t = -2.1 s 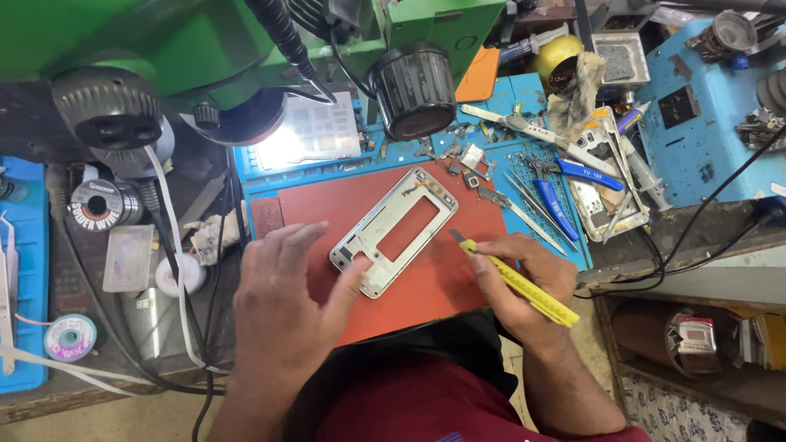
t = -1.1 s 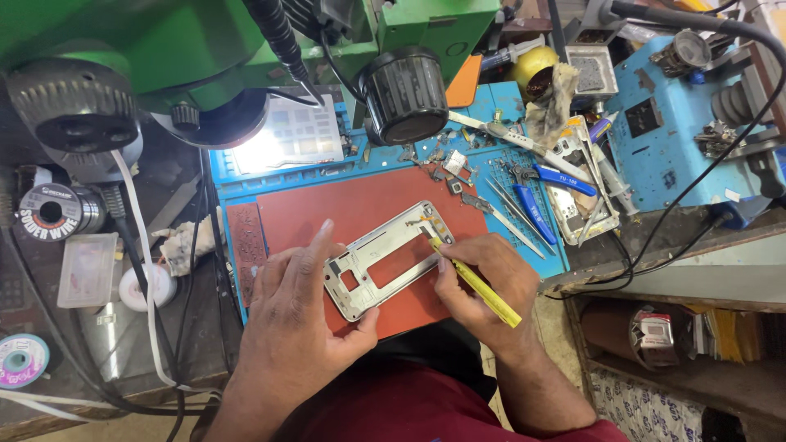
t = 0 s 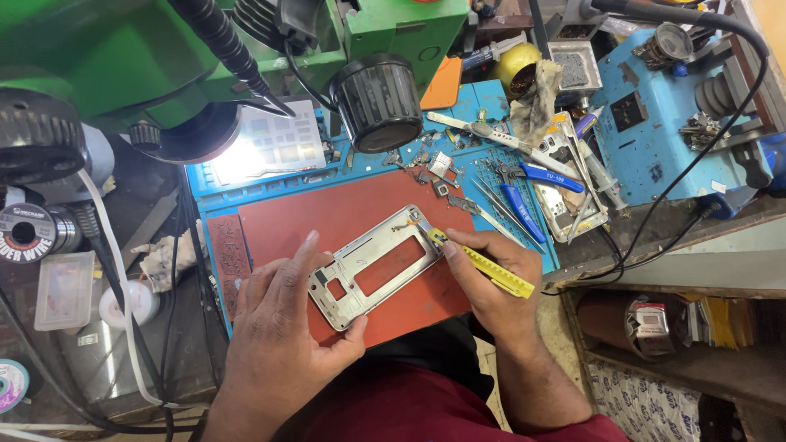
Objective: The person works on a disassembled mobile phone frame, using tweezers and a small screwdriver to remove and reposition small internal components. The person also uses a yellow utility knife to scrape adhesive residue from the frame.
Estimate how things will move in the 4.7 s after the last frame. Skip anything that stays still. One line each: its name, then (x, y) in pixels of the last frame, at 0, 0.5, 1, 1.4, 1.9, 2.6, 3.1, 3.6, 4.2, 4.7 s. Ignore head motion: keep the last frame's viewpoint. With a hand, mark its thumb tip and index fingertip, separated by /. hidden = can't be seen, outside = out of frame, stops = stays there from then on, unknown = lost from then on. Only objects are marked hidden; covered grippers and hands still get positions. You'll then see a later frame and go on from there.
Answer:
yellow utility knife: (480, 263) (489, 243) (490, 226) (490, 243) (486, 230) (481, 196) (486, 224) (578, 197) (493, 157) (493, 157)
metal tweezers: (508, 216) (508, 216) (508, 216) (508, 216) (508, 216) (508, 216) (508, 216) (508, 216) (511, 219) (477, 231)
left hand: (359, 321)/(311, 235) (359, 320)/(313, 236) (361, 319)/(320, 234) (363, 320)/(321, 235) (361, 321)/(322, 238) (358, 328)/(323, 244) (359, 326)/(327, 246) (345, 327)/(318, 244) (342, 327)/(330, 242) (401, 298)/(368, 209)
right hand: (450, 247)/(451, 232) (460, 241)/(454, 229) (465, 232)/(455, 217) (459, 241)/(452, 227) (461, 239)/(449, 222) (458, 218)/(444, 208) (459, 237)/(446, 220) (550, 183)/(538, 184) (499, 215)/(508, 205) (470, 237)/(461, 216)

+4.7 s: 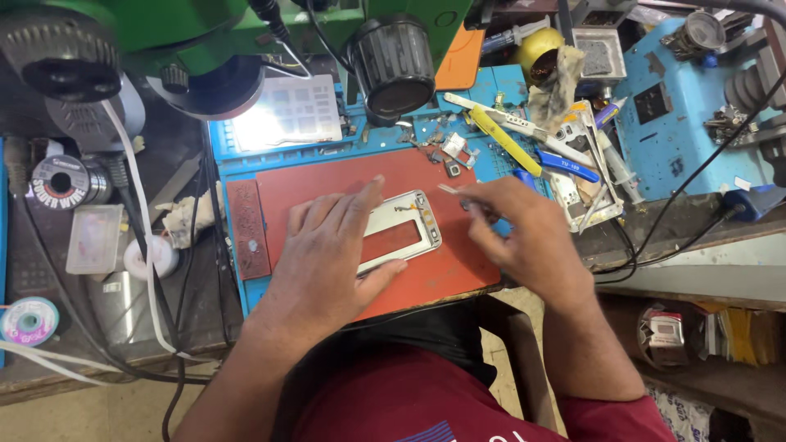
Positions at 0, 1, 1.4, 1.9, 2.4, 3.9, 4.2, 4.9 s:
metal tweezers: (479, 205) (456, 213) (459, 221) (467, 215) (454, 216) (465, 207) (464, 207) (467, 215)
right hand: (474, 214)/(465, 191) (438, 218)/(438, 206) (434, 222)/(431, 206) (449, 217)/(447, 203) (438, 225)/(434, 205) (452, 216)/(431, 203) (451, 210)/(438, 195) (453, 226)/(435, 207)

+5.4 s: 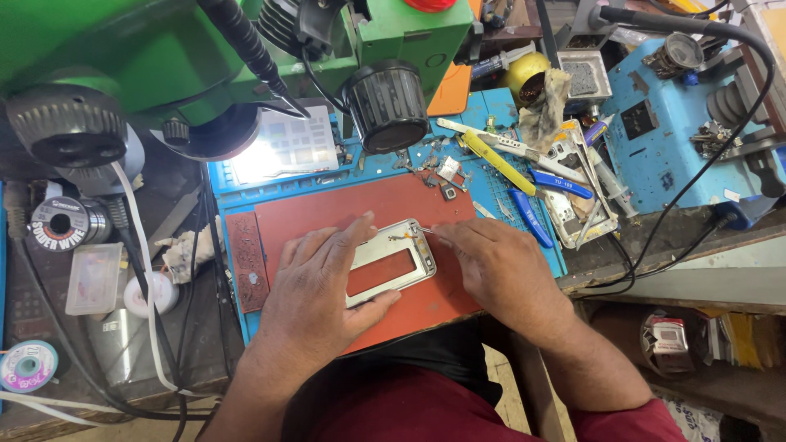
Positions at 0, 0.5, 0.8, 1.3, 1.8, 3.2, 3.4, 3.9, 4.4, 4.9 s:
metal tweezers: (468, 238) (466, 241) (465, 237) (461, 236) (463, 238) (587, 211) (597, 207) (616, 197) (523, 295) (443, 366)
left hand: (393, 299)/(366, 217) (395, 298)/(367, 219) (395, 298)/(368, 218) (393, 297)/(366, 218) (395, 296)/(368, 217) (390, 300)/(369, 224) (391, 301)/(369, 224) (391, 300)/(369, 221) (420, 332)/(403, 267) (393, 375)/(387, 373)
right hand: (459, 245)/(439, 230) (446, 248)/(435, 231) (447, 245)/(434, 228) (444, 250)/(431, 226) (451, 249)/(436, 229) (572, 205)/(568, 197) (579, 196)/(579, 186) (608, 179)/(602, 197) (515, 300)/(492, 275) (429, 376)/(407, 350)

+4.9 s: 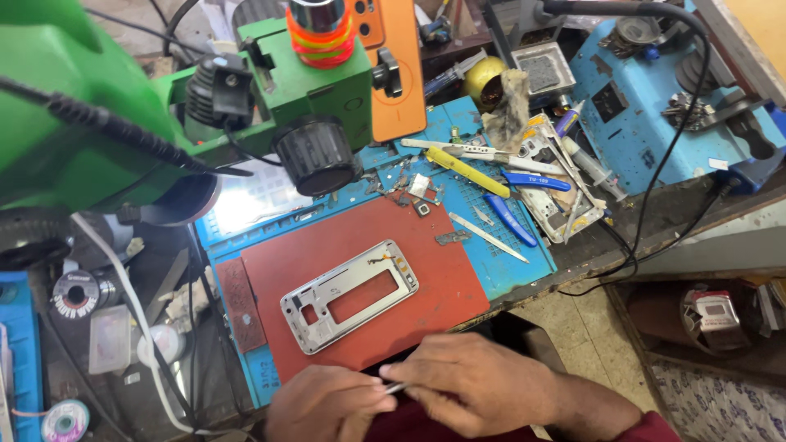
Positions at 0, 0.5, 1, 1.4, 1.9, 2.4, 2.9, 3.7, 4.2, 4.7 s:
silver phone frame: (349, 296) (349, 296) (351, 300) (351, 295) (349, 287) (342, 289) stops
metal tweezers: (430, 383) (495, 399) (490, 299) (483, 305) (468, 293) (450, 311) (442, 314) (450, 303) (449, 299) (457, 297)
left hand: (383, 398)/(375, 397) (423, 424)/(408, 416) (345, 354)/(310, 309) (352, 331)/(303, 263) (379, 316)/(312, 248) (361, 317)/(328, 236) stops
right hand: (417, 395)/(392, 372) (435, 435)/(434, 416) (453, 294)/(449, 283) (441, 297)/(443, 288) (425, 291)/(434, 281) (414, 297)/(426, 295) (408, 298)/(420, 298) (414, 292)/(425, 292) stops

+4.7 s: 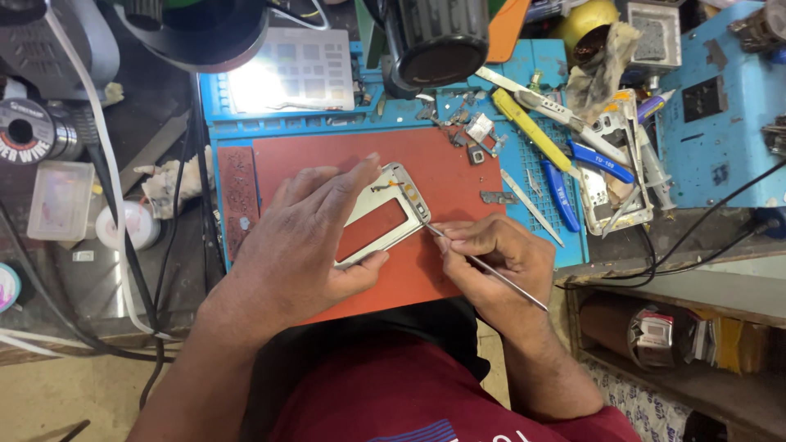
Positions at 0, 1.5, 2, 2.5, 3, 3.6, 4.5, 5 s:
silver phone frame: (362, 221) (348, 219) (348, 219) (350, 222) (347, 219) (351, 224) (350, 219) (350, 227)
metal tweezers: (486, 266) (510, 332) (475, 278) (479, 245) (479, 233) (484, 239) (482, 234) (484, 243)
left hand: (380, 260)/(370, 156) (435, 341)/(453, 321) (384, 308)/(378, 239) (367, 262)/(341, 172) (369, 261)/(342, 167) (371, 264)/(347, 172) (370, 263)/(345, 173) (366, 268)/(348, 176)
right hand: (445, 246)/(459, 251) (492, 359)/(494, 334) (461, 289)/(441, 263) (451, 251)/(448, 226) (461, 240)/(443, 221) (457, 247)/(439, 223) (471, 246)/(432, 217) (476, 263)/(438, 235)

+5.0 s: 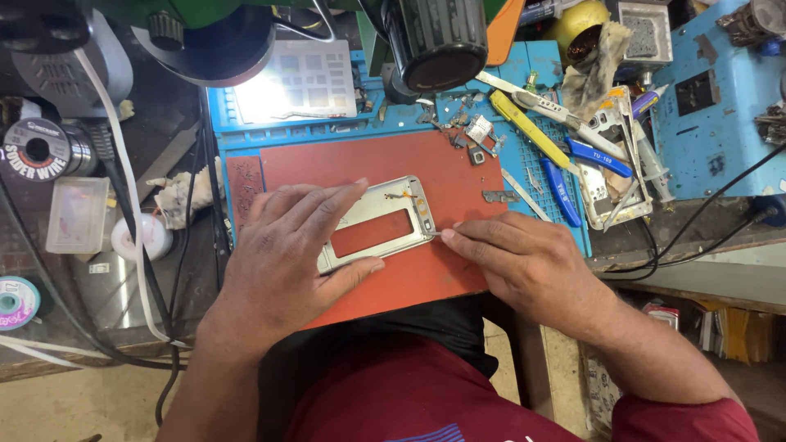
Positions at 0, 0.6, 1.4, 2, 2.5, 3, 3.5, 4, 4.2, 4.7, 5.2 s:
metal tweezers: (491, 238) (492, 234) (489, 223) (483, 224) stops
right hand: (484, 259)/(446, 232) (491, 252)/(450, 222) (483, 247)/(452, 222) (477, 248)/(446, 216) (475, 242)/(442, 216) (471, 235)/(444, 213) (474, 242)/(442, 218) (473, 246)/(441, 219) (470, 239)/(438, 216) (478, 237)/(450, 214) (472, 244)/(440, 214)

